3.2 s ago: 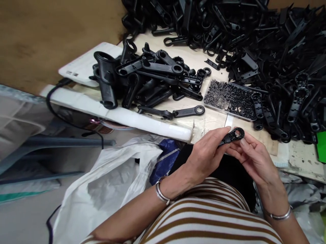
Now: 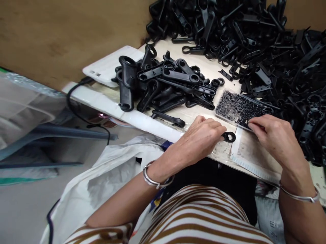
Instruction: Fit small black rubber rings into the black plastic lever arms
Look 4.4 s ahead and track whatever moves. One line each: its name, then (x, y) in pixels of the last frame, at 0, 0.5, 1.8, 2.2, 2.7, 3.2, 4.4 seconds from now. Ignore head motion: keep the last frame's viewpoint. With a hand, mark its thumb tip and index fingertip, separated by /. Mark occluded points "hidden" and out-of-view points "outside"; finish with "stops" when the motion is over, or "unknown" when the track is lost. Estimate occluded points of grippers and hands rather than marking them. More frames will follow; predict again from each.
black plastic lever arm: (226, 137) (225, 138) (234, 144) (234, 143) (235, 144) (235, 144) (228, 142)
left hand: (220, 136)/(220, 139) (214, 137)/(221, 139) (231, 149)/(235, 148) (231, 147)/(236, 148) (231, 147)/(235, 148) (229, 146)/(231, 149) (227, 108)/(229, 116)
right hand: (250, 126)/(245, 126) (231, 141)/(230, 149) (242, 150)/(237, 150) (240, 150)/(235, 151) (242, 149)/(236, 150) (260, 137)/(253, 135) (249, 120)/(247, 125)

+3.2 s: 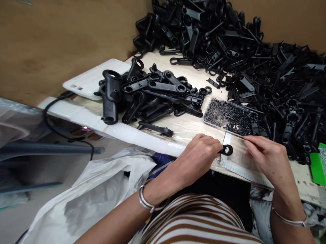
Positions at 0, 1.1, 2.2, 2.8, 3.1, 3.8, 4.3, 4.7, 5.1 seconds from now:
black plastic lever arm: (224, 150) (218, 148) (218, 148) hidden hidden (227, 149) (229, 153) stops
small black rubber ring: hidden hidden (234, 141) (235, 142) (234, 146) (238, 144) (233, 155) stops
left hand: (218, 152)/(221, 155) (214, 115)/(217, 122) (231, 143)/(237, 139) (229, 142)/(234, 146) (232, 143)/(235, 149) (226, 149)/(234, 143) (219, 157)/(224, 158) (219, 157)/(222, 159) (219, 157)/(222, 159)
right hand: (247, 141)/(241, 139) (237, 125)/(236, 130) (232, 142)/(235, 139) (234, 145)/(234, 143) (236, 147)/(233, 147) (239, 144)/(235, 147) (236, 158)/(232, 159) (232, 160)/(229, 162) (231, 158)/(229, 165)

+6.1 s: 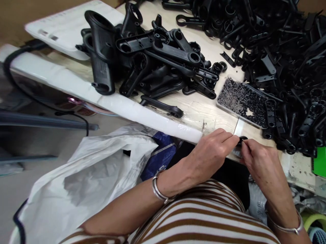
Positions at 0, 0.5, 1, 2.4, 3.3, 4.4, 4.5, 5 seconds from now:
black plastic lever arm: (241, 140) (239, 142) (248, 144) hidden hidden hidden hidden hidden
black plastic lever arm: hidden hidden hidden hidden (214, 85) (224, 128) stops
black plastic lever arm: hidden hidden hidden hidden hidden (221, 70) (220, 70) (213, 81)
small heap of black lever arms: (150, 59) (150, 59) (150, 59) (150, 59) (150, 59) (159, 55) (157, 56) (143, 46)
left hand: (233, 144)/(235, 148) (234, 144)/(237, 144) (240, 150)/(246, 151) (190, 98)/(194, 98) (212, 91)/(215, 94) (223, 83)/(220, 68) (223, 84)/(218, 72) (199, 78)/(214, 75)
right hand: (243, 145)/(244, 155) (241, 143)/(241, 151) (248, 146)/(252, 132) (297, 114)/(296, 108) (258, 127)/(255, 113) (240, 134)/(233, 126) stops

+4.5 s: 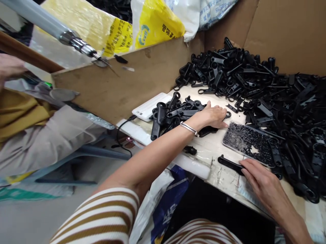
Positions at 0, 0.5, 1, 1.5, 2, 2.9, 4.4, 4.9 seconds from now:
black plastic lever arm: (231, 165) (232, 164) (233, 164) (235, 167) (243, 170) (244, 169) (243, 169) (245, 172)
black plastic lever arm: (226, 115) (221, 122) (215, 135) (218, 150) (223, 154) (219, 152) stops
small heap of black lever arms: (183, 115) (177, 113) (175, 112) (177, 117) (177, 117) (184, 123) (184, 120) (181, 119)
left hand: (227, 126)/(224, 117) (209, 124)/(221, 120) (204, 131)/(213, 133) (208, 146)/(215, 151) (222, 158)/(220, 154) (159, 126)/(152, 106) (178, 141)/(195, 132) (235, 164)/(241, 165)
right hand: (245, 171)/(239, 163) (246, 170)/(240, 162) (246, 172)/(240, 163) (249, 175)/(243, 165) (258, 182)/(251, 167) (258, 183)/(253, 167) (259, 181)/(255, 169) (258, 187)/(255, 173)

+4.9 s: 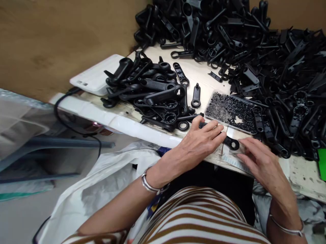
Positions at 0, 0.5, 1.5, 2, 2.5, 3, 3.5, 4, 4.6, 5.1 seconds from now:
small black rubber ring: hidden hidden hidden hidden (246, 119) (240, 118) (242, 125) (250, 149) (252, 152) (242, 151)
left hand: (217, 135)/(224, 136) (219, 142)/(223, 143) (204, 121)/(207, 128) (208, 111)/(210, 120) (226, 105)/(226, 114) (225, 104)/(230, 108) (236, 126)/(237, 124) (244, 145)/(242, 141) (250, 153)/(240, 147) (249, 157)/(240, 149)
right hand: (240, 153)/(238, 142) (240, 150)/(235, 142) (238, 118)/(236, 123) (241, 119)/(241, 124) (250, 121)/(247, 123) (242, 119)/(238, 117) (246, 127)/(243, 123) (252, 149)/(249, 146) (251, 156)/(256, 152) (240, 156)/(244, 152)

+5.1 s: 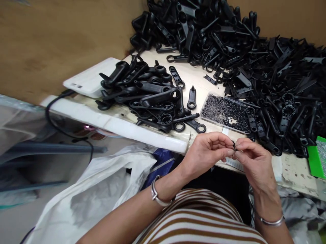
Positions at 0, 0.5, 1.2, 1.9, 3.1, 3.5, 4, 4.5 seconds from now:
left hand: (241, 153)/(233, 147) (243, 155)/(233, 151) (231, 153)/(234, 155) (219, 149)/(220, 150) (217, 151)/(220, 153) (216, 150)/(219, 154) (217, 149)/(220, 152) (222, 153)/(224, 156)
right hand: (233, 154)/(237, 150) (235, 153)/(236, 149) (236, 153)/(233, 154) (241, 153)/(239, 155) (232, 149)/(229, 155) (233, 149)/(232, 155) (232, 149)/(230, 155) (235, 151)/(241, 138)

